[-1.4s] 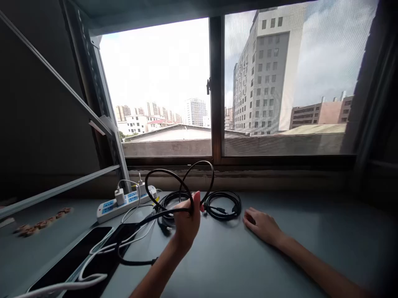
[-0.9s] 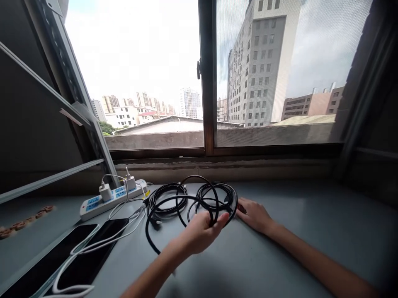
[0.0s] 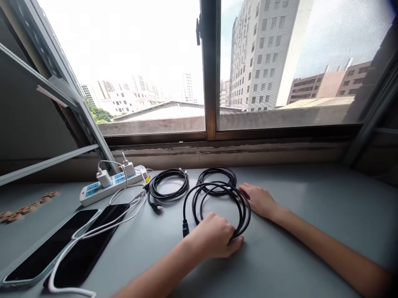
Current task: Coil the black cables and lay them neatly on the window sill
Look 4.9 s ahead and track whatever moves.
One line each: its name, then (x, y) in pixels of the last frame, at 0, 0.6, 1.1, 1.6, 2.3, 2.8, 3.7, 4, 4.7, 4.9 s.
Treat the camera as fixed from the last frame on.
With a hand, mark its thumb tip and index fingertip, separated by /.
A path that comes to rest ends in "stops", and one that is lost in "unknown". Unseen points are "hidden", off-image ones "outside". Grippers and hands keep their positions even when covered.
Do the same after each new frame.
black HDMI cable: (218, 211) (218, 211) (220, 211) (217, 209) (218, 209) (219, 209) (218, 208) (224, 206) (194, 166) (201, 154)
left hand: (240, 240)/(224, 240) (239, 243)/(224, 241) (239, 242)/(225, 241) (238, 239)/(225, 239) (238, 240)/(225, 239) (238, 242)/(225, 240) (245, 235)/(248, 228) (248, 241)/(248, 240) (219, 158)/(215, 157) (187, 113)/(187, 120)
right hand: (238, 194)/(243, 197) (238, 193)/(241, 197) (236, 190)/(238, 197) (232, 195)/(236, 197) (233, 196)/(235, 196) (233, 195)/(234, 196) (239, 198)/(239, 199) (242, 194)/(240, 194) (275, 168)/(286, 168) (289, 147)/(292, 152)

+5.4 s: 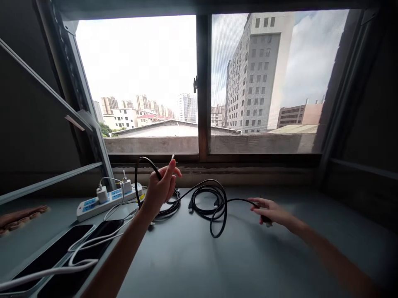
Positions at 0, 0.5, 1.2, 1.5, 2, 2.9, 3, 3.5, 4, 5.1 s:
black HDMI cable: (190, 192) (162, 186) (189, 229) (185, 216) (180, 233) (197, 263) stops
left hand: (176, 162)/(180, 180) (175, 157)/(175, 182) (211, 237)/(207, 264) (207, 244)/(202, 256) (216, 263)/(204, 276) (221, 217)/(214, 198) (217, 213)/(207, 194) (214, 215)/(201, 193) (215, 215)/(199, 192) (220, 265)/(206, 266)
right hand: (252, 209)/(247, 201) (222, 201)/(218, 194) (208, 191)/(207, 192) (214, 176)/(214, 174) (217, 218)/(215, 207) (212, 207)/(209, 199) (212, 208)/(210, 203) (213, 207)/(214, 201) (211, 208)/(213, 205) (220, 197)/(218, 197)

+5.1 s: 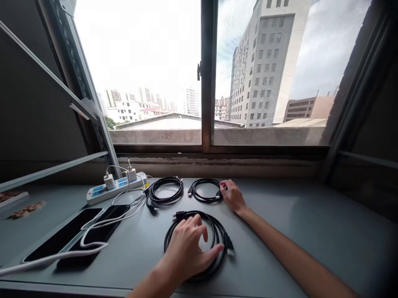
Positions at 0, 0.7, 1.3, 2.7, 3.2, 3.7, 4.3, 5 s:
black HDMI cable: (196, 244) (195, 221) (177, 155) (213, 134) (222, 144) (224, 155) (227, 163) (228, 175)
left hand: (221, 247)/(207, 248) (206, 198)/(204, 201) (188, 110)/(180, 127) (151, 115)/(161, 139) (145, 116)/(154, 143) (166, 118)/(163, 155) (239, 167)/(219, 180) (217, 152)/(210, 155)
right hand: (222, 187)/(220, 187) (208, 198)/(203, 204) (209, 131)/(200, 136) (278, 108)/(271, 103) unknown

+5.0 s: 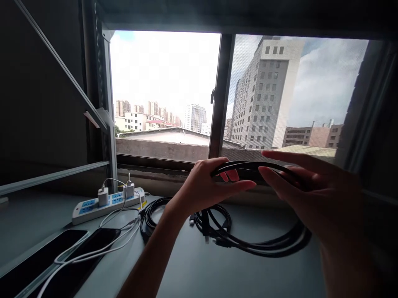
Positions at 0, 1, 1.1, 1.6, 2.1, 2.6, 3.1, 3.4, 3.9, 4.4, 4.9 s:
black HDMI cable: (255, 211) (252, 174) (261, 172) (275, 179) (281, 172) (238, 167) (239, 181) (236, 181) (233, 206) (237, 200) (238, 190)
left hand: (245, 182)/(234, 183) (208, 160)/(197, 176) (217, 163)/(206, 179) (244, 190)/(249, 207) (242, 178)/(259, 190) (217, 152)/(217, 169) (223, 157)/(208, 173) (215, 150)/(214, 170) (234, 174)/(234, 189) (228, 163)/(239, 189) (220, 150)/(217, 178)
right hand: (259, 171)/(262, 153) (256, 171)/(259, 168) (274, 158)/(288, 179) (288, 160)/(314, 187) (302, 168)/(334, 212) (258, 152)/(261, 152) (254, 157)/(249, 146) (253, 156)/(248, 149) (241, 169)/(238, 164) (242, 164)/(240, 161) (248, 156)/(246, 153)

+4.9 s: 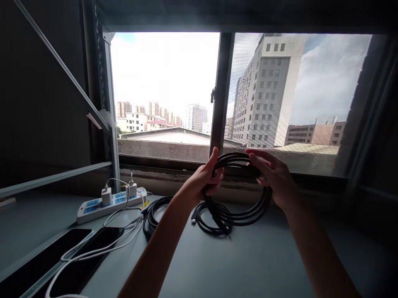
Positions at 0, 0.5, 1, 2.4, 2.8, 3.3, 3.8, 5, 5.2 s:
black HDMI cable: (238, 189) (238, 189) (239, 189) (217, 217) stops
left hand: (220, 150)/(218, 177) (225, 158)/(206, 174) (230, 168)/(221, 173) (204, 209)/(200, 207) (199, 203)/(196, 203) (185, 219)/(182, 216) (183, 211)/(181, 214) (184, 209)/(182, 213) (187, 213)/(182, 216)
right hand: (249, 155)/(246, 152) (273, 149)/(244, 150) (246, 158)/(241, 153) (219, 201)/(220, 196) (244, 194)/(241, 197) (251, 225)/(254, 234) stops

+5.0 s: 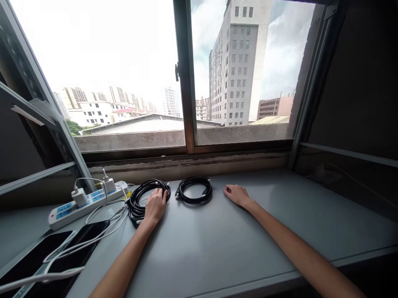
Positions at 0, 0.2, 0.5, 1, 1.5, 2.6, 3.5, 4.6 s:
black HDMI cable: (149, 201) (148, 200) (143, 195) (136, 181) (161, 206) (180, 259) (167, 260) (172, 257)
left hand: (166, 191)/(166, 196) (169, 194)/(166, 198) (155, 186)/(152, 186) (143, 181)/(141, 180) (180, 213)/(174, 222) (199, 280)/(187, 293) outside/(172, 297) outside/(156, 293)

